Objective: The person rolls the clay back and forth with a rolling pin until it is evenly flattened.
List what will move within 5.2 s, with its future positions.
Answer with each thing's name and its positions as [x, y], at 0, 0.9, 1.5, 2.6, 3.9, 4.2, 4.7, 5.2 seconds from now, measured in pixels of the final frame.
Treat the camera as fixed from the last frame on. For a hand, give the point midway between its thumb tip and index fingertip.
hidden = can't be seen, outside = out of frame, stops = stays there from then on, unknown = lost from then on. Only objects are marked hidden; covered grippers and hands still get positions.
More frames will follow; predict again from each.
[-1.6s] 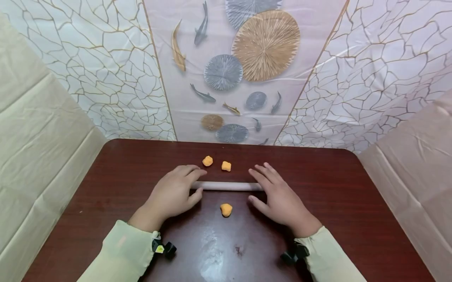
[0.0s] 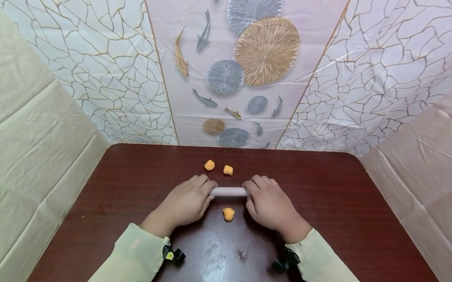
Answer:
pale pink rolling pin: [229, 192] [228, 210] [228, 212] [228, 219] stops
left hand: [219, 191] [217, 208] [224, 205] [223, 213] [227, 213] [226, 208] [227, 203] [223, 215]
right hand: [251, 192] [251, 213] [250, 213] [242, 212] [238, 210] [238, 206] [239, 200] [238, 208]

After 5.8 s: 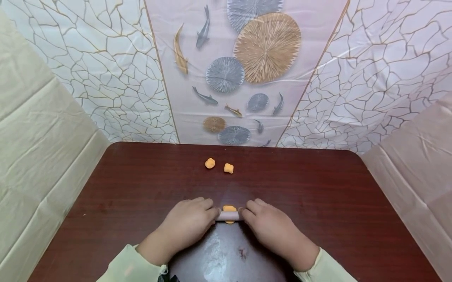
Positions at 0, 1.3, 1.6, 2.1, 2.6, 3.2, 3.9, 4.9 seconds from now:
pale pink rolling pin: [228, 216] [229, 214] [229, 214] [229, 212] [229, 211] [229, 210] hidden [229, 205]
right hand: [246, 214] [240, 223] [240, 222] [239, 218] [239, 213] unknown

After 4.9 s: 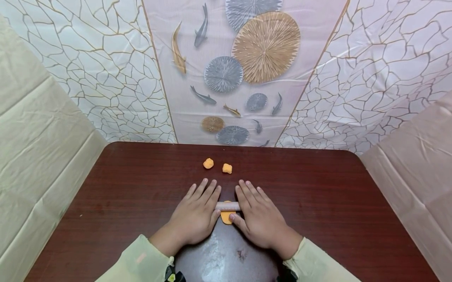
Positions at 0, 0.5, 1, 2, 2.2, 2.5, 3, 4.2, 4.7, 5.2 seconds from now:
pale pink rolling pin: [227, 206] [227, 205] [227, 203] [227, 200] [227, 201] [227, 203] [227, 205] [228, 213] [228, 216] [229, 219]

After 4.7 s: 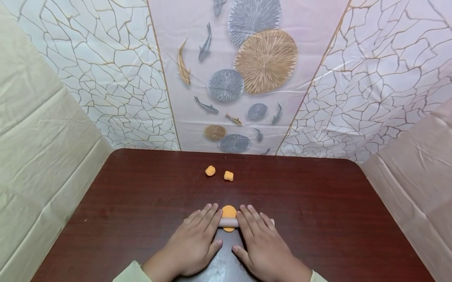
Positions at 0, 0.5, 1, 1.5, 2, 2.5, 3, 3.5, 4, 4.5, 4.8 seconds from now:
pale pink rolling pin: [229, 222] [229, 225] [229, 228] [229, 229] [229, 226] [229, 223] [229, 218] [229, 215] [228, 211] stops
left hand: [227, 224] [226, 230] [227, 237] [226, 239] [229, 235] [230, 230] [231, 220] [231, 210] [231, 203] unknown
right hand: [239, 227] [239, 232] [240, 239] [240, 240] [239, 233] [239, 226] [239, 216] [239, 208] [239, 202] [238, 197] [238, 197]

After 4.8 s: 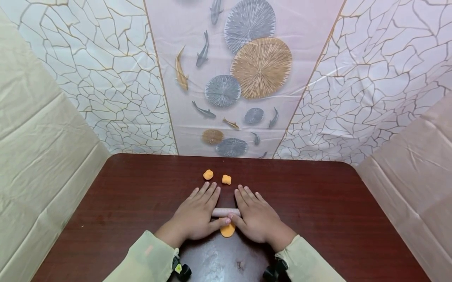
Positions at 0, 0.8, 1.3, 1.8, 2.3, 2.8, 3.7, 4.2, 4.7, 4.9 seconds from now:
pale pink rolling pin: [226, 212] [227, 219] [227, 226] [228, 232] [228, 235] [228, 234] [227, 225] [227, 221] [227, 217] [227, 215]
left hand: [229, 202] [230, 221] [229, 235] [228, 248] [225, 257] [227, 253] [231, 234] [231, 222] [231, 213] [231, 210]
right hand: [236, 201] [236, 215] [236, 230] [236, 245] [237, 253] [237, 250] [234, 235] [233, 225] [233, 218] [233, 215]

